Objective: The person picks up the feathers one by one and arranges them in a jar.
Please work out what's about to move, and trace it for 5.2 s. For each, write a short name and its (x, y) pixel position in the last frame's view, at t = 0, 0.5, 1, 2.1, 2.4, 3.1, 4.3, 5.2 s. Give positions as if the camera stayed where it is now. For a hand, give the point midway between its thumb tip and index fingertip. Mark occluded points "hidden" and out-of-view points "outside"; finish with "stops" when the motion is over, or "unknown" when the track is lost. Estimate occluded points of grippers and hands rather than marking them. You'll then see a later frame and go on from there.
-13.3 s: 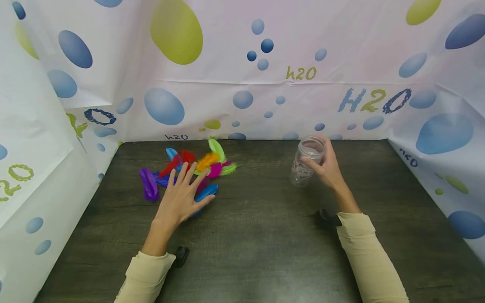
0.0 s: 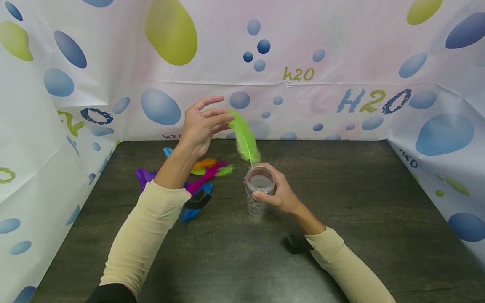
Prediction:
broad lime green feather: (245, 137) (251, 144) (259, 162) (262, 173) (259, 183) stops
left hand: (227, 105) (236, 111) (249, 129) (257, 146) (257, 146) (242, 143) (195, 151) (177, 152)

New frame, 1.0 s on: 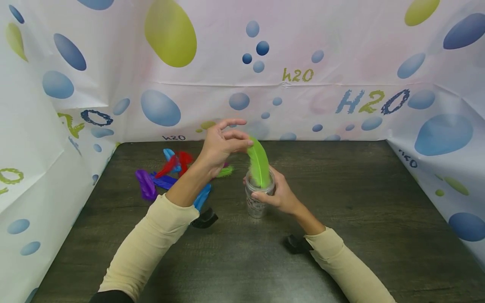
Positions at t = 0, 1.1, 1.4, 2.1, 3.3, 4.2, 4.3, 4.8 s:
broad lime green feather: (258, 163) (262, 174) (258, 184) stops
left hand: (248, 130) (256, 147) (256, 147) (241, 144) (195, 152) (177, 153) stops

